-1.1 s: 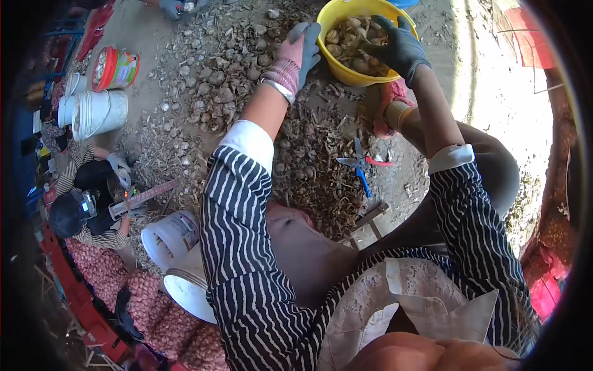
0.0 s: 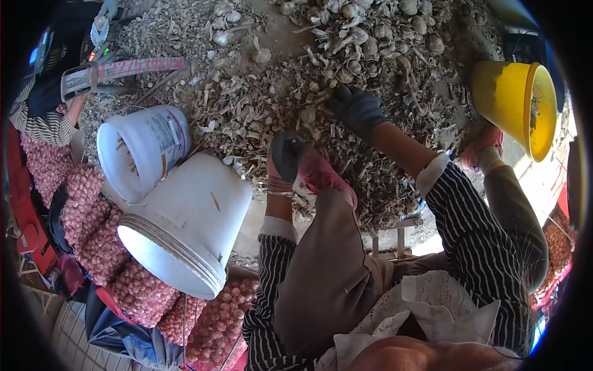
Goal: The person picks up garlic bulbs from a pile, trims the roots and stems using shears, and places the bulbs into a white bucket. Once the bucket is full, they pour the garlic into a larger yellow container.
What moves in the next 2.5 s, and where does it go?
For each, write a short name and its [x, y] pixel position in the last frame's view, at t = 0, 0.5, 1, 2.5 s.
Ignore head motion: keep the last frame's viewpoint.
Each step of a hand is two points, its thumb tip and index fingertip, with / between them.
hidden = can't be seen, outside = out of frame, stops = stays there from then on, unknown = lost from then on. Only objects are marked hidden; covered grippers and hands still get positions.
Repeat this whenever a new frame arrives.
left hand: [284, 133]/[289, 130] [307, 132]/[295, 117] [260, 121]/[240, 107] [242, 81]/[231, 75]
right hand: [348, 113]/[331, 102] [319, 103]/[308, 97] [318, 109]/[300, 101] [317, 131]/[303, 120]

